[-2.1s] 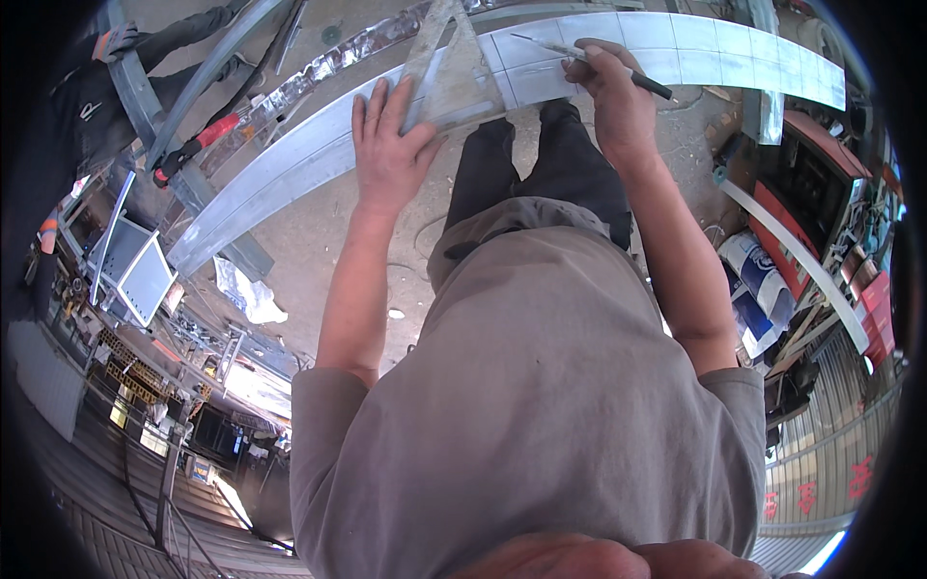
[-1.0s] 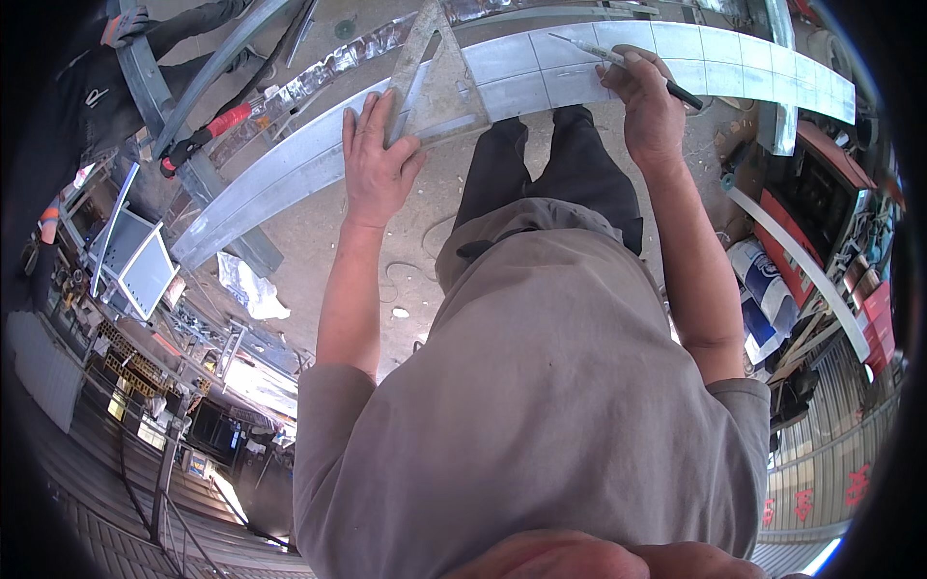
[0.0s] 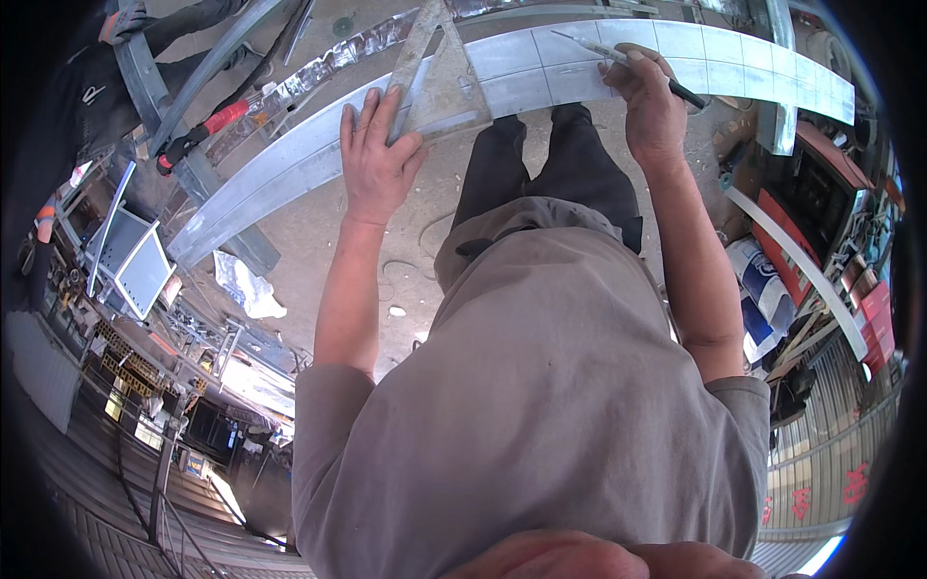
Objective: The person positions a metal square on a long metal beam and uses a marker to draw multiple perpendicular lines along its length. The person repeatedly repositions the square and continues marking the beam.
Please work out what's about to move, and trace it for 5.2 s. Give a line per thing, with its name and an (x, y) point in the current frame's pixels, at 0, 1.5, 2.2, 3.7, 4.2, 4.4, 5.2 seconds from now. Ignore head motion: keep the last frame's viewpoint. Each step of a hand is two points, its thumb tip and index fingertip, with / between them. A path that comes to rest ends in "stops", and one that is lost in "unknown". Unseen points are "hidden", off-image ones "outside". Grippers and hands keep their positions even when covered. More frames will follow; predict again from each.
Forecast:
triangular metal square: (442, 85) (445, 84) (448, 86) (392, 104) (402, 101) stops
black and white marker: (630, 64) (544, 75) (546, 74) (596, 61) (609, 62) (607, 63) (479, 93)
left hand: (424, 151)/(410, 148) (425, 152)/(414, 143) (425, 152)/(415, 143) (382, 167)/(367, 161) stops
right hand: (634, 56)/(616, 47) (522, 71)/(522, 58) (525, 71)/(524, 58) (599, 54)/(580, 43) (605, 54)/(589, 38) (604, 54)/(588, 40) (459, 90)/(463, 77)

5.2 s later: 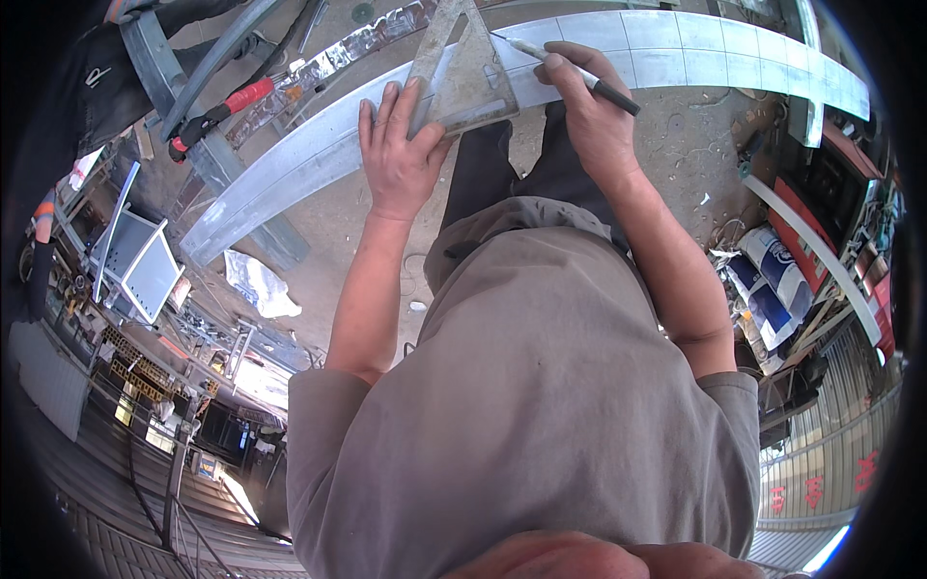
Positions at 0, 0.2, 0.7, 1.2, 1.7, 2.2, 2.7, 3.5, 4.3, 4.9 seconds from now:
triangular metal square: (468, 75) (468, 77) (467, 75) (406, 95) (412, 94) (412, 94) (416, 94) (418, 90) (371, 112) (370, 113)
black and white marker: (568, 68) (568, 71) (626, 119) (615, 57) (613, 59) (565, 71) (508, 79) (550, 104) (553, 71) (551, 72)
left hand: (448, 141)/(436, 134) (448, 141)/(436, 134) (449, 141)/(435, 135) (398, 159)/(384, 154) (401, 160)/(385, 158) (402, 159)/(386, 155) (403, 159)/(388, 155) (405, 157)/(389, 152) (364, 175)/(349, 172) (365, 174)/(348, 172)
right hand: (551, 62)/(547, 51) (551, 66)/(546, 55) (604, 106)/(591, 99) (617, 53)/(601, 42) (618, 53)/(600, 43) (561, 64)/(550, 53) (483, 79)/(488, 64) (540, 102)/(531, 90) (552, 64)/(541, 55) (548, 65)/(536, 56)

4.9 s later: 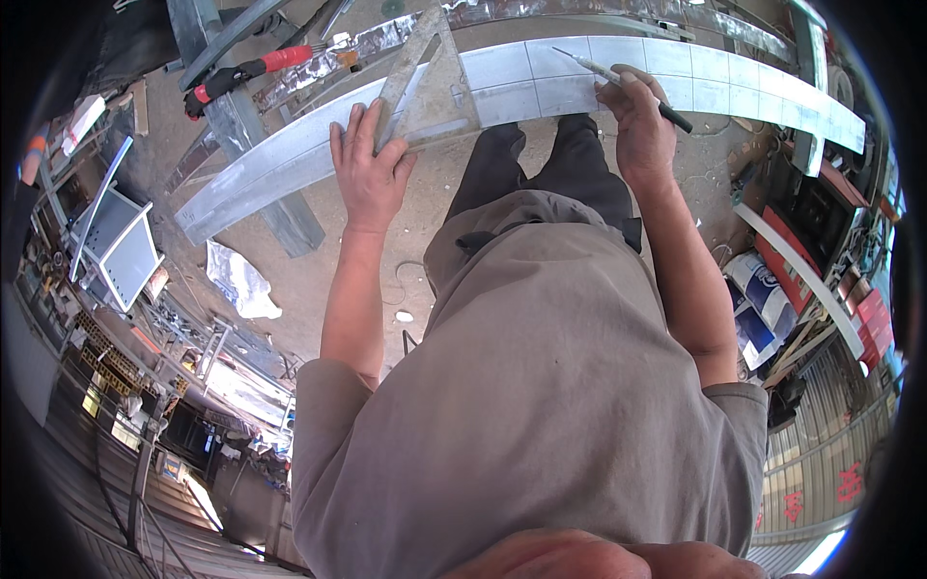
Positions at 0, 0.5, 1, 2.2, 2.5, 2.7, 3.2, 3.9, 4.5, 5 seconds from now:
triangular metal square: (433, 91) (436, 89) (439, 89) (383, 111) (389, 108) (391, 108) (389, 109) (393, 110) (393, 111) (366, 120)
black and white marker: (624, 84) (538, 80) (535, 85) (583, 77) (587, 77) (587, 77) (586, 76) (473, 100) (492, 160) (515, 101)
left hand: (415, 155)/(400, 148) (415, 154)/(401, 149) (415, 155)/(402, 147) (368, 173)/(353, 165) (375, 169)/(357, 164) (376, 169)/(358, 163) (377, 168)/(358, 163) (375, 168)/(360, 163) (376, 168)/(360, 162) (354, 176)/(338, 171)
right hand: (626, 77)/(611, 67) (519, 75)/(518, 65) (515, 83)/(515, 73) (583, 72)/(566, 62) (589, 70)/(571, 59) (589, 70)/(572, 59) (587, 69)/(571, 60) (450, 95)/(457, 81) (473, 159)/(476, 149) (515, 96)/(503, 86)

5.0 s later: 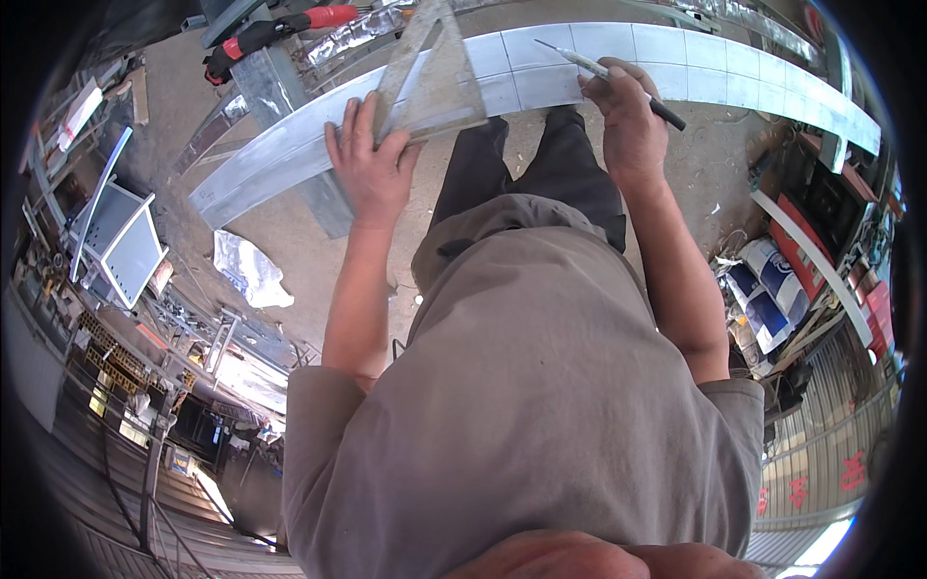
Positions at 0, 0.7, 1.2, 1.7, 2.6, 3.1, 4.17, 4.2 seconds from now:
triangular metal square: (436, 84) (414, 91) (416, 90) (417, 89) (418, 90) (420, 91) (360, 111) (362, 111)
black and white marker: (613, 80) (616, 77) (614, 78) (535, 78) (517, 77) (516, 85) (560, 76) (561, 75)
left hand: (418, 146)/(403, 138) (398, 154)/(380, 150) (399, 153)/(382, 148) (398, 152)/(382, 146) (398, 153)/(384, 146) (399, 152)/(384, 146) (345, 174)/(330, 168) (346, 173)/(332, 168)
right hand: (616, 75)/(598, 63) (621, 72)/(602, 62) (618, 73)/(599, 64) (527, 72)/(517, 63) (496, 74)/(499, 61) (495, 87)/(500, 74) (563, 67)/(547, 59) (564, 66)/(547, 59)

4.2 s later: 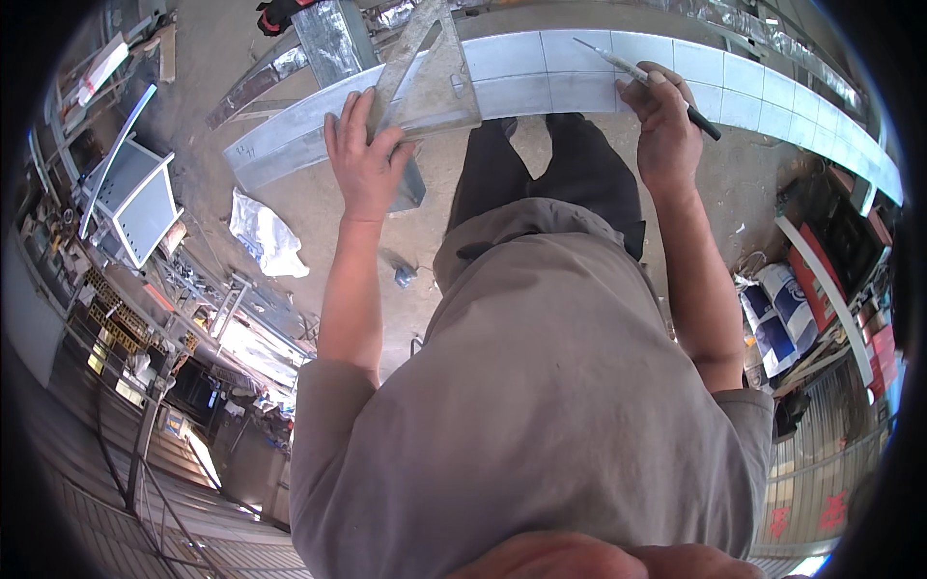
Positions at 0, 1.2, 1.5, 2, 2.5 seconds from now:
black and white marker: (650, 84) (653, 85) (647, 85) (550, 81) (569, 150)
left hand: (407, 145)/(394, 137) (422, 142)/(407, 134) stops
right hand: (657, 77)/(637, 65) (657, 80)/(642, 68) (643, 79)/(630, 65) (528, 71)/(532, 59) (544, 141)/(546, 128)

